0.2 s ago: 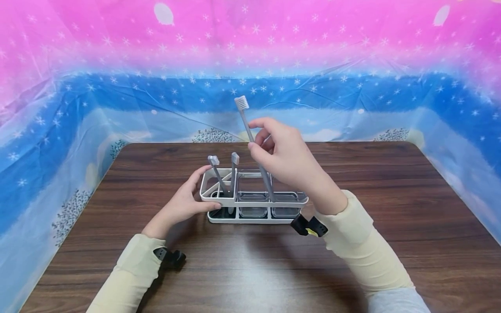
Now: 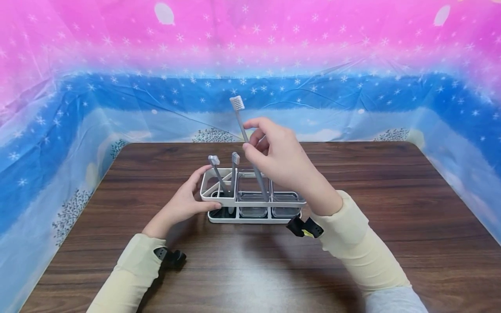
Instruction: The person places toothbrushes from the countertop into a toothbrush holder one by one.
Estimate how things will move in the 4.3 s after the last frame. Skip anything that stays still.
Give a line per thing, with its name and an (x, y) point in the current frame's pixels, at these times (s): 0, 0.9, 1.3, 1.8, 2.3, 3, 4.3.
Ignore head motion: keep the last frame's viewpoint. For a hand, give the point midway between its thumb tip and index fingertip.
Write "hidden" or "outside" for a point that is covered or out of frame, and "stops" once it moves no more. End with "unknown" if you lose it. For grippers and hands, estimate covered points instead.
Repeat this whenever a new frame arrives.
gray toothbrush: (250, 150) (231, 159) (225, 166) (221, 182) (220, 186) (220, 190) (219, 192)
right hand: (239, 138) (224, 153) (219, 160) (217, 174) (217, 183) (218, 189) (215, 190)

